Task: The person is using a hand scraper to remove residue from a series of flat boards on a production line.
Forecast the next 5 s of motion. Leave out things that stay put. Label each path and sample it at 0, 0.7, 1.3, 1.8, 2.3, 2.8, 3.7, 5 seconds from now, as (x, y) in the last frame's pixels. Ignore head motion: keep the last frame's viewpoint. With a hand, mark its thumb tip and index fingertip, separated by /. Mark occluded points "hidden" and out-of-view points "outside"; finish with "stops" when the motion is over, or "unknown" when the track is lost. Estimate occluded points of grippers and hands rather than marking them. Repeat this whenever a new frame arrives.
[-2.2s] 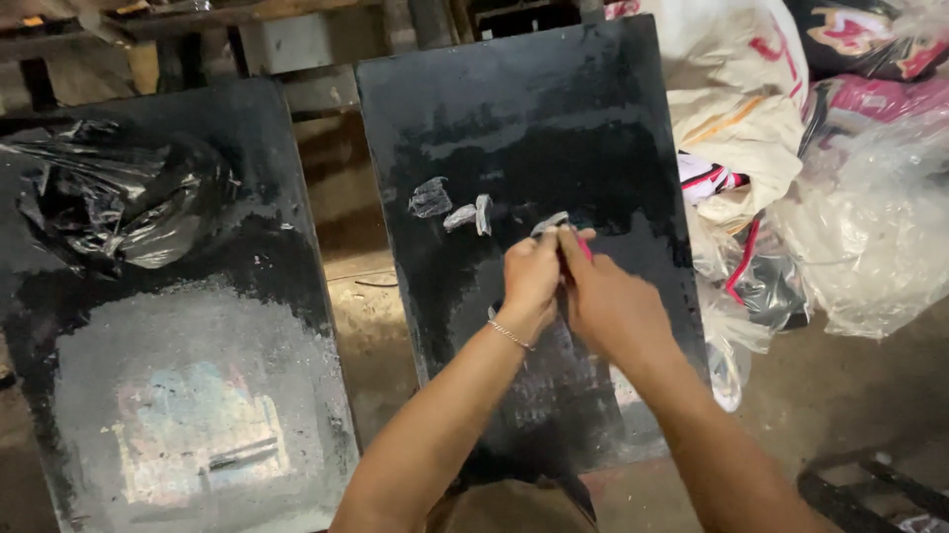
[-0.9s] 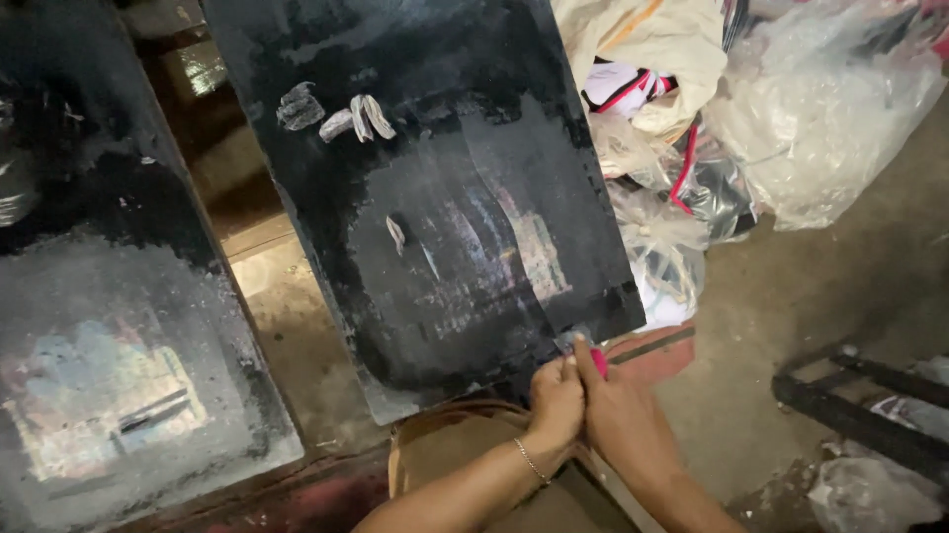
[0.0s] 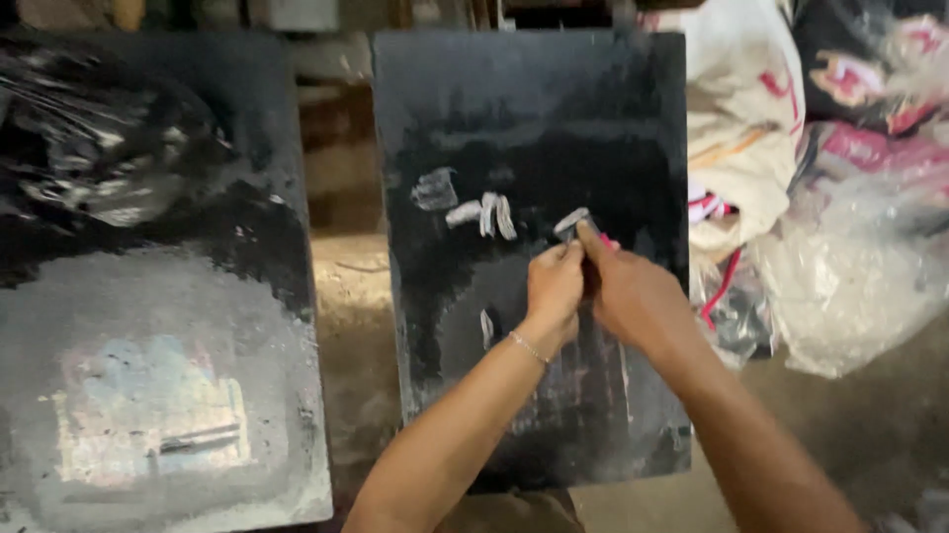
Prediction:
pink-handled scraper: (596, 241) (653, 437) (659, 500) (652, 378) (588, 227) (656, 385) (686, 419) (634, 364)
pale residue strip: (571, 221) (498, 239) stops
short grey residue strip: hidden hidden hidden (638, 358) (569, 209) (533, 232) stops
left hand: (588, 241)/(599, 247) (512, 252)/(566, 276) (638, 487)/(648, 509) (632, 376)/(651, 393) (588, 220)/(603, 233) (530, 238)/(562, 234) (667, 422)/(680, 449) (526, 251)/(558, 245)
right hand: (603, 286)/(585, 239) (649, 465)/(662, 396) outside/(658, 487) (661, 433)/(649, 380) (608, 256)/(588, 218) (657, 410)/(658, 346) (691, 470)/(681, 409) (635, 391)/(636, 323)

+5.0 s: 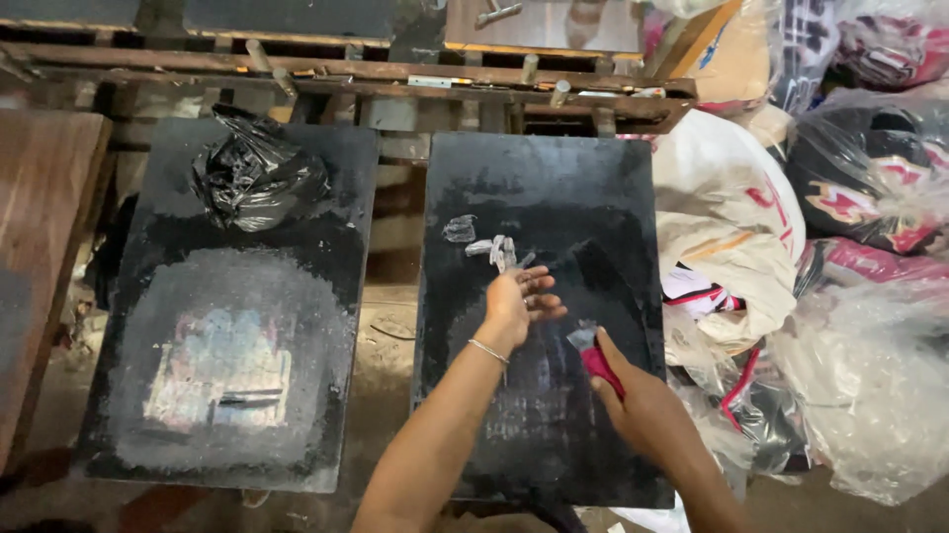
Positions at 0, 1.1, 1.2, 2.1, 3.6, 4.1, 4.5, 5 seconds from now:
pink-handled scraper: (598, 361) (674, 436) (670, 443) (656, 336) (607, 324) (683, 357) (682, 488) (648, 523)
left hand: (521, 276)/(546, 275) (669, 439)/(681, 460) (663, 441)/(676, 461) (641, 342)/(647, 351) (596, 285)/(593, 282) (511, 236)/(523, 227) (584, 358)/(578, 362) (635, 517)/(641, 532)
right hand: (596, 382)/(601, 330) (688, 454)/(677, 435) (688, 457)/(678, 442) (659, 354)/(649, 331) (616, 346)/(627, 295) (671, 372)/(696, 333) (681, 474)/(669, 438) outside/(651, 490)

